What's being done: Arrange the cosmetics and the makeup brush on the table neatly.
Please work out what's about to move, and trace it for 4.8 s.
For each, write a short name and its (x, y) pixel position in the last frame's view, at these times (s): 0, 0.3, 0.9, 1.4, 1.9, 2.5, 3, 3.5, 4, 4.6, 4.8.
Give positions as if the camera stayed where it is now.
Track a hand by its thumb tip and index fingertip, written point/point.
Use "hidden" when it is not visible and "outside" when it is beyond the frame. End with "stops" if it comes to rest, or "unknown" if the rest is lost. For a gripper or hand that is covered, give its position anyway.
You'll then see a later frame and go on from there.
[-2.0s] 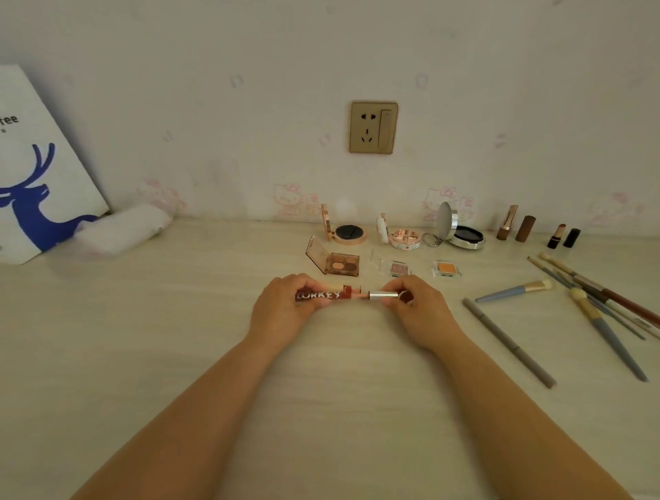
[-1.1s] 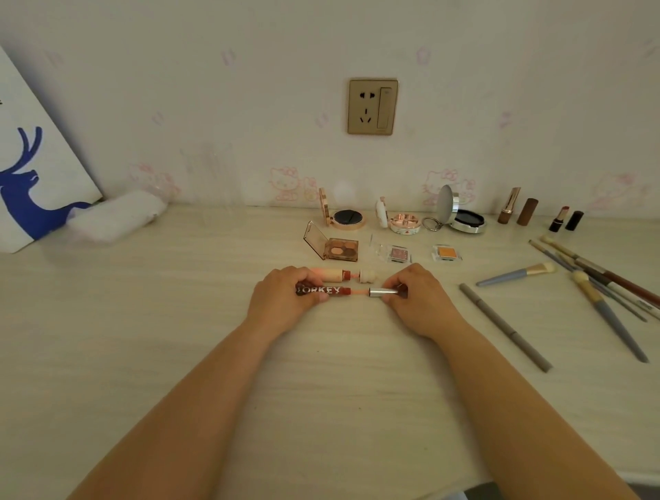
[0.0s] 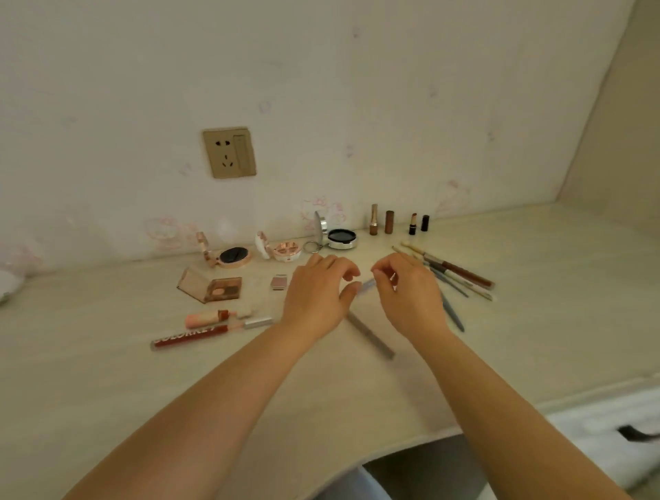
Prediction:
brown Colorkey lip gloss tube: (467, 274) (467, 274) (480, 275) (433, 249) (261, 299) (232, 331) (232, 333) (220, 336) (219, 336) (213, 337) (205, 342)
gold lip gloss cap with wand: (433, 259) (433, 259) (417, 234) (403, 212) (297, 281) (265, 320) (262, 323) (260, 328) (265, 328) (266, 327) (273, 325)
left hand: (364, 277)/(363, 268) (438, 266)/(438, 268) (469, 261)/(464, 268) (427, 231)/(439, 241) (271, 301)/(267, 291) (233, 328)/(242, 318) (231, 333)/(235, 323) (224, 335)/(229, 326) (222, 335)/(224, 326) (217, 341)/(216, 329) (211, 341)/(210, 328)
right hand: (381, 266)/(377, 267) (485, 272)/(477, 273) (491, 274)/(492, 277) (438, 258)/(437, 261) (294, 259)/(294, 268) (259, 302)/(264, 319) (257, 310)/(256, 323) (257, 320)/(257, 333) (254, 329)/(256, 329) (264, 319)/(262, 326) (266, 324)/(263, 320)

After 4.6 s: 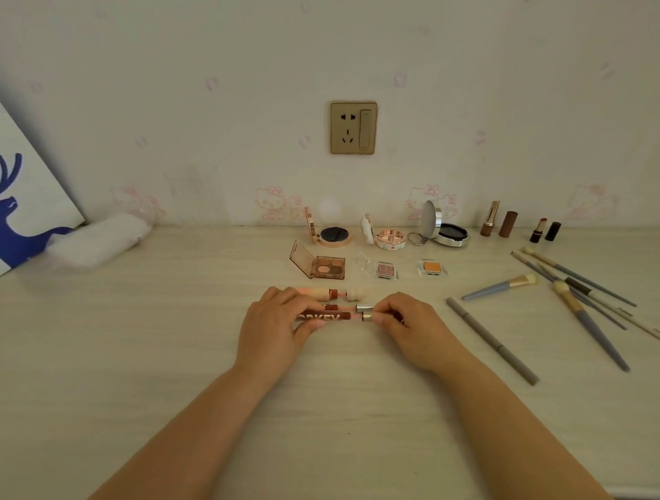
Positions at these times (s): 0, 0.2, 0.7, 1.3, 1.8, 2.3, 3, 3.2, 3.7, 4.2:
brown Colorkey lip gloss tube: (318, 316) (309, 320) (301, 323) (301, 324) (303, 323) (292, 325) stops
gray eyebrow pencil: (492, 340) (492, 340) (492, 340) (492, 340) (492, 340) (492, 340) (515, 315) (513, 293) (541, 215) (518, 218)
gray pencil cap: hidden hidden hidden hidden hidden hidden (551, 317) (546, 285) (642, 192) (578, 228)
left hand: (323, 321)/(323, 309) (318, 320)/(316, 307) (312, 321)/(309, 309) (311, 319)/(310, 306) (321, 327)/(316, 298) (432, 318)/(435, 307) (511, 307)/(495, 308) (512, 290)/(491, 300) (528, 213)/(519, 236) (511, 216)/(512, 223)
right hand: (373, 308)/(370, 315) (374, 314)/(370, 309) (366, 318)/(367, 309) (365, 317)/(366, 306) (366, 319)/(368, 305) (494, 318)/(488, 319) (528, 309)/(523, 319) (533, 276)/(521, 294) (634, 191)/(637, 198) (590, 222)/(578, 223)

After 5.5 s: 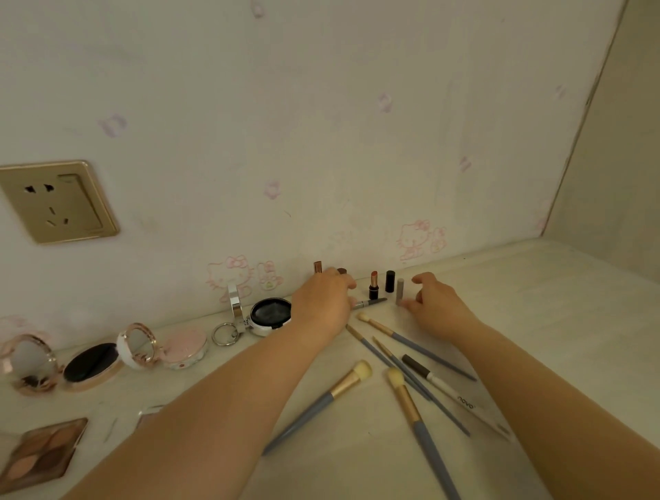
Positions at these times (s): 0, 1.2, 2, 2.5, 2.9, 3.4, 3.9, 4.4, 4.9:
gray eyebrow pencil: (358, 305) (345, 325) stops
white eyebrow pencil: (460, 399) (395, 418) (339, 313) (344, 307) (348, 315) (336, 318) stops
dark brown pencil cap: (416, 366) (431, 397) (439, 290) (420, 295) (416, 301) (414, 308) stops
medium blue-handled makeup brush: (319, 406) (319, 406) (319, 406) (319, 406) (319, 406) (330, 398) (321, 438) (310, 420) (307, 402)
large blue-handled makeup brush: (423, 434) (423, 434) (423, 434) (423, 434) (423, 434) (423, 434) (400, 445) (358, 409) (375, 449)
thin blue-handled makeup brush: (425, 390) (425, 390) (425, 390) (425, 390) (425, 390) (425, 390) (425, 390) (425, 390) (404, 376)
left hand: (353, 291)/(354, 278) (385, 430)/(389, 423) (329, 314)/(333, 320) (337, 300)/(341, 294) (341, 309)/(345, 304) (334, 375)/(319, 373) (324, 411)/(310, 412) (313, 394)/(295, 390) (375, 375)/(382, 343)
right hand: (402, 296)/(412, 275) (428, 388)/(406, 414) (438, 293)/(425, 285) (416, 294)/(419, 296) (409, 303)/(417, 299) (407, 342)/(418, 355) (384, 402)/(401, 406) (353, 385)/(357, 371) (418, 363)/(431, 360)

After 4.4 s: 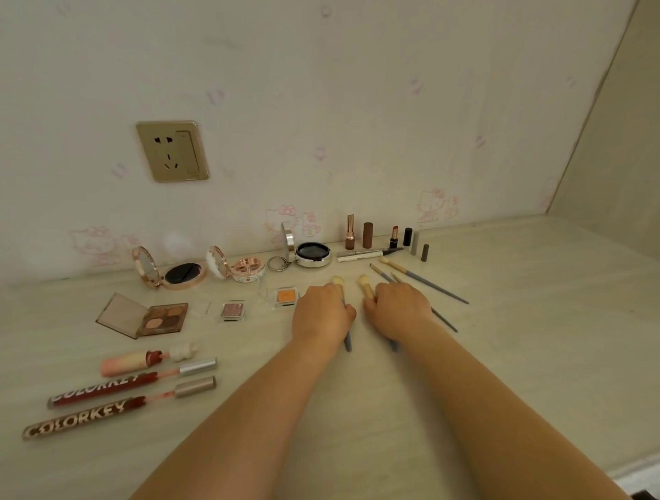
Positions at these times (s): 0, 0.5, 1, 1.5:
medium blue-handled makeup brush: (343, 312) (342, 301) (341, 290) (341, 290)
large blue-handled makeup brush: (377, 312) (388, 337) stops
thin blue-handled makeup brush: (387, 277) (387, 277) (410, 296) (405, 310)
thin blue-handled makeup brush: (429, 308) (413, 293) (422, 294) (422, 310)
left hand: (346, 299)/(332, 298) (391, 288)/(398, 271) (400, 298)/(405, 276) (392, 307)/(407, 287)
right hand: (374, 299)/(377, 293) (424, 287)/(434, 289) (436, 295)/(439, 293) (437, 281)/(442, 286)

